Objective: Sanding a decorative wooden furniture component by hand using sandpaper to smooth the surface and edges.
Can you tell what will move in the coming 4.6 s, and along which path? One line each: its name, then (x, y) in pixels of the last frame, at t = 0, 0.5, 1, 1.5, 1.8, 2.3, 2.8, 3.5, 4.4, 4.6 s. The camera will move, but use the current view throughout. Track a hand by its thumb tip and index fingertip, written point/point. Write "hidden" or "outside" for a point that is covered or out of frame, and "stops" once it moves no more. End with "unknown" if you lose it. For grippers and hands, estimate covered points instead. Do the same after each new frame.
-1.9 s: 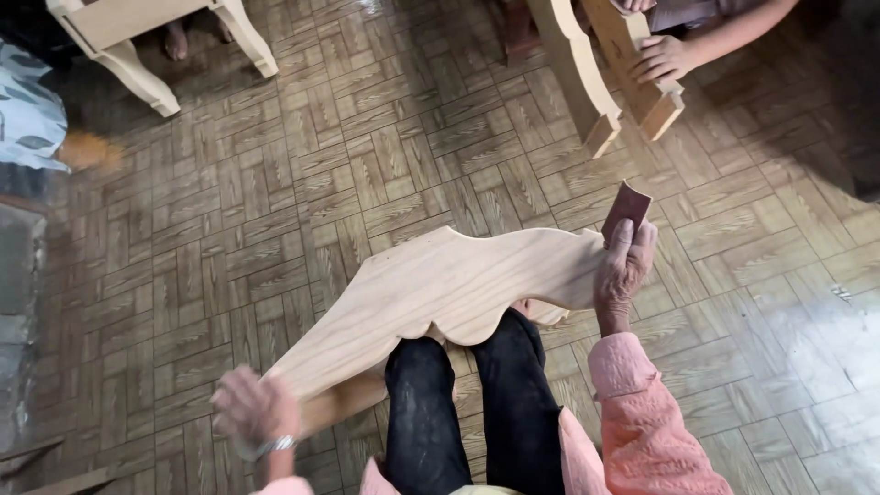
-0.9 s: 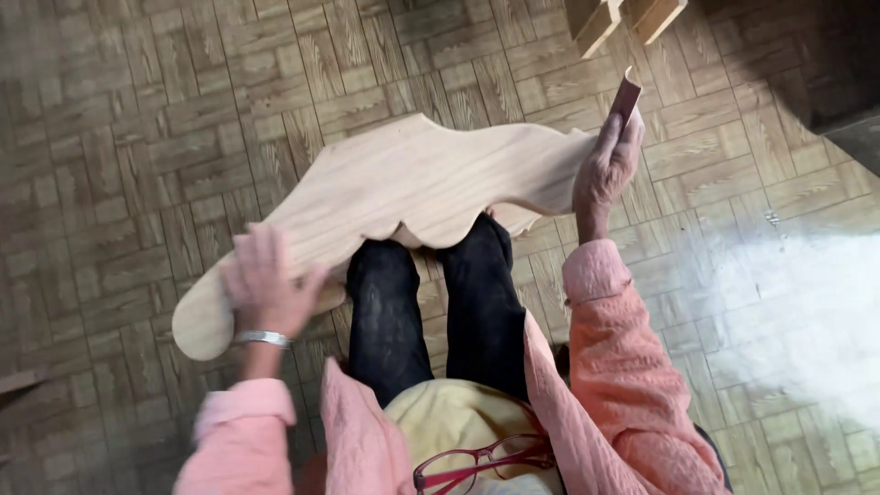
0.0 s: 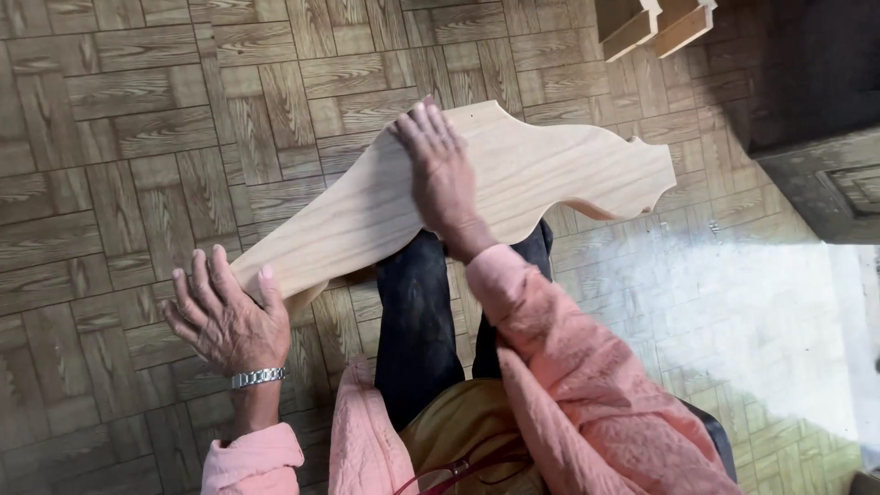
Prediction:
carved wooden furniture component: (419, 186) (447, 177) (437, 178) (479, 161) (497, 156) (476, 162) (511, 157) (492, 155) (480, 153) (497, 155)
reddish-brown sandpaper piece: (418, 118) (588, 146) (624, 153) (658, 163) (682, 146) (749, 253) (666, 193) (629, 161) (549, 133) (674, 159)
left hand: (262, 271)/(215, 251) (292, 256)/(244, 227) (498, 175)/(484, 124) (595, 182)/(607, 137) (621, 177)/(641, 137) (674, 242)/(693, 192) (506, 164)/(497, 107) (505, 160)/(494, 105) stops
right hand: (406, 156)/(382, 128) (570, 171)/(565, 143) (606, 171)/(599, 147) (646, 188)/(645, 160) (655, 177)/(661, 150) (738, 260)/(737, 237) (657, 220)/(659, 187) (624, 184)/(614, 162) (546, 160)/(546, 125) (642, 176)/(647, 148)

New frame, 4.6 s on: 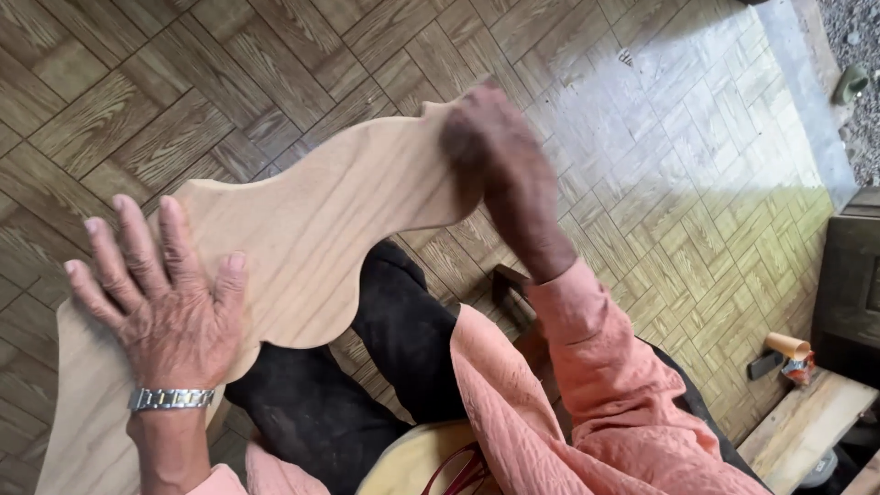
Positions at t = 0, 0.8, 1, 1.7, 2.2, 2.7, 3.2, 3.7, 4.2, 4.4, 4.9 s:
carved wooden furniture component: (213, 282) (208, 291) (203, 290) (196, 298) (200, 294) (135, 391) (139, 412) (92, 481) (117, 459) outside outside
reddish-brown sandpaper piece: (474, 117) (578, 244) (603, 238) (420, 165) (244, 228) (107, 343) (89, 342) outside (123, 413) outside outside
left hand: (242, 253)/(166, 201) (514, 170)/(522, 116) (510, 176)/(525, 127) (136, 338)/(72, 288) outside outside outside outside outside outside outside
right hand: (447, 158)/(431, 122) (584, 259)/(571, 232) (620, 241)/(613, 216) (398, 201)/(377, 173) (278, 243)/(243, 234) (131, 341)/(98, 339) (137, 342)/(62, 353) outside (173, 417)/(100, 422) outside outside

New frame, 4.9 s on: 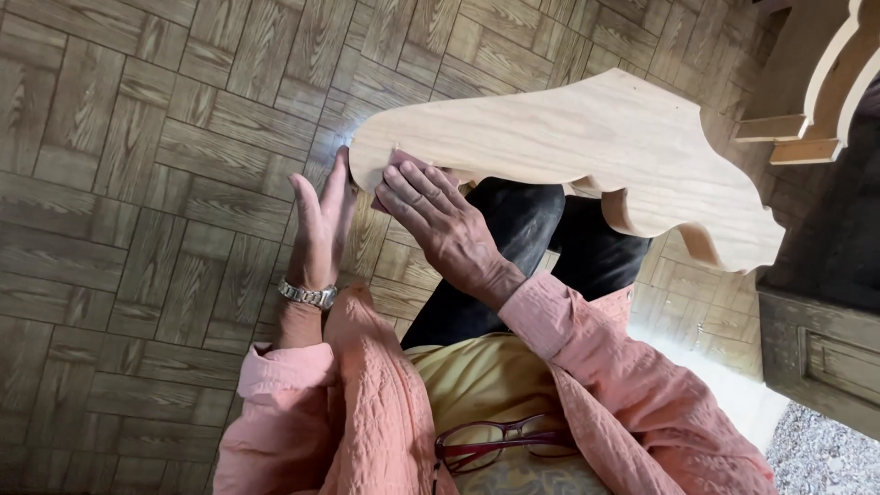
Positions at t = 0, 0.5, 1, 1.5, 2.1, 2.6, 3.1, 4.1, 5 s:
carved wooden furniture component: (577, 132) (587, 133) (611, 132) (623, 144) (627, 140) (630, 141) (669, 133) (668, 143) (653, 147)
reddish-brown sandpaper piece: (404, 179) (384, 168) (381, 155) (747, 238) (665, 170) (762, 218) (713, 206) (726, 233) (769, 262)
left hand: (296, 178)/(354, 138) (296, 175)/(356, 138) (302, 178)/(361, 146) (454, 169)/(436, 120) (509, 166)/(486, 101) (633, 203)/(643, 141) (664, 184)/(680, 142) stops
right hand: (406, 206)/(370, 185) (392, 203)/(361, 184) (387, 192)/(366, 164) (715, 234)/(730, 215) (635, 184)/(647, 158) (731, 218)/(751, 195) (706, 223)/(713, 195) (715, 251)/(722, 224) (743, 267)/(756, 241)

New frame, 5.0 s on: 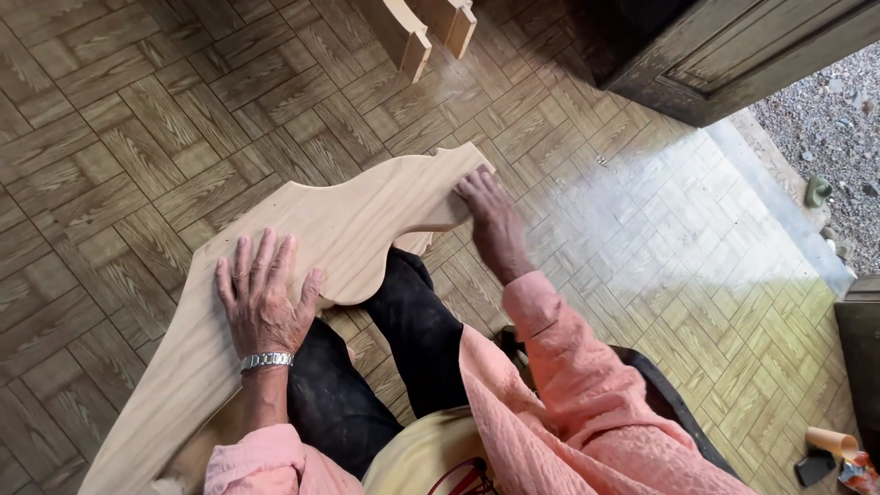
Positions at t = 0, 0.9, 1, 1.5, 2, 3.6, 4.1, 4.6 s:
carved wooden furniture component: (275, 261) (263, 263) (265, 264) (280, 264) (293, 258) (271, 255) (254, 277) (266, 279)
reddish-brown sandpaper piece: (474, 184) (448, 167) (400, 195) (568, 226) (567, 241) (477, 153) (303, 239) (339, 206)
left hand: (320, 271)/(289, 240) (320, 271)/(289, 239) (319, 272)/(290, 240) (325, 273)/(293, 235) (483, 210)/(460, 163) unknown
right hand: (469, 205)/(447, 187) (437, 186)/(417, 175) (416, 204)/(387, 191) (568, 230)/(560, 214) (572, 251)/(558, 234) (478, 176)/(465, 150) (303, 262)/(276, 251) (334, 229)/(318, 206)

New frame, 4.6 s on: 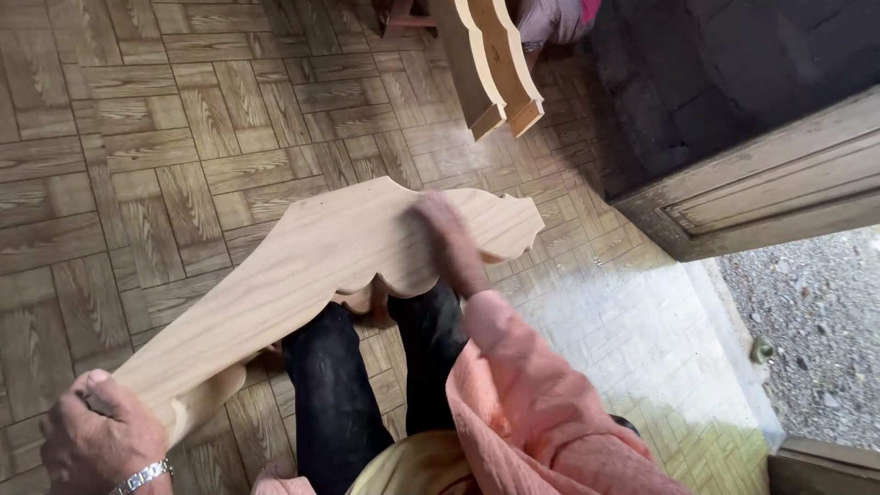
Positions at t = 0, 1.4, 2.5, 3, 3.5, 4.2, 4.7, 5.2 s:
carved wooden furniture component: (344, 247) (339, 247) (333, 250) (319, 259) (340, 247) (340, 252) (338, 256) (302, 287)
reddish-brown sandpaper piece: (429, 208) (289, 226) (371, 180) (338, 185) (189, 320) (309, 280) (478, 238) (260, 288)
left hand: (95, 379)/(93, 383) (93, 375)/(96, 382) (100, 373)/(93, 383) (95, 378)/(97, 390) (85, 377)/(97, 391) (69, 385)/(92, 376) (98, 390)/(103, 382) outside/(33, 421)
right hand: (418, 225)/(411, 203) (304, 241)/(281, 222) (361, 197)/(344, 174) (339, 211)/(311, 191) (226, 329)/(187, 307) (332, 304)/(316, 268) (471, 252)/(475, 226) (287, 315)/(244, 306)

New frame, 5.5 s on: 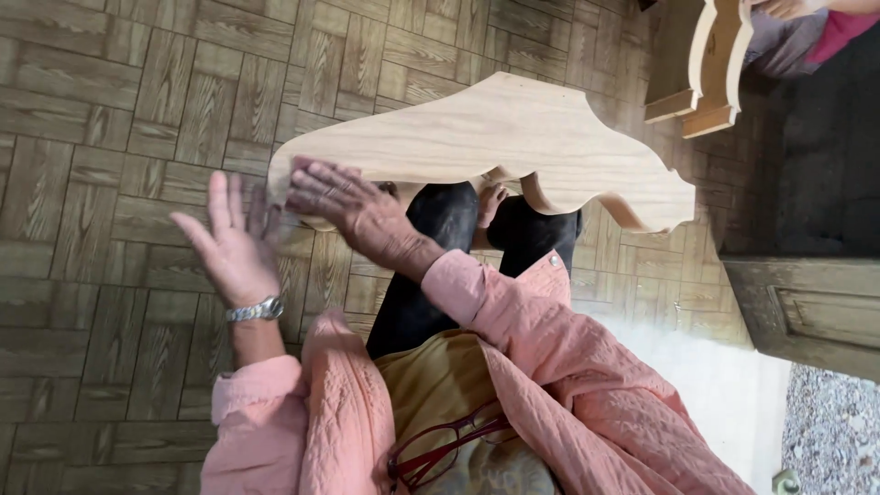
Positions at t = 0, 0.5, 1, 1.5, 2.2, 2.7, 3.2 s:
carved wooden furniture component: (488, 132) (515, 133) (525, 134) (527, 136) (531, 134) (508, 142) (530, 134)
reddish-brown sandpaper piece: (311, 183) (306, 182) (416, 170) (652, 200) (691, 193) (518, 90) (650, 162)
left hand: (171, 221)/(214, 171) (174, 248)/(189, 209) unknown
right hand: (328, 203)/(292, 185) (320, 213)/(288, 191) (421, 206)/(404, 172) (647, 214)/(639, 185) (672, 192)/(676, 169) (522, 116)/(511, 89) (640, 155)/(630, 151)

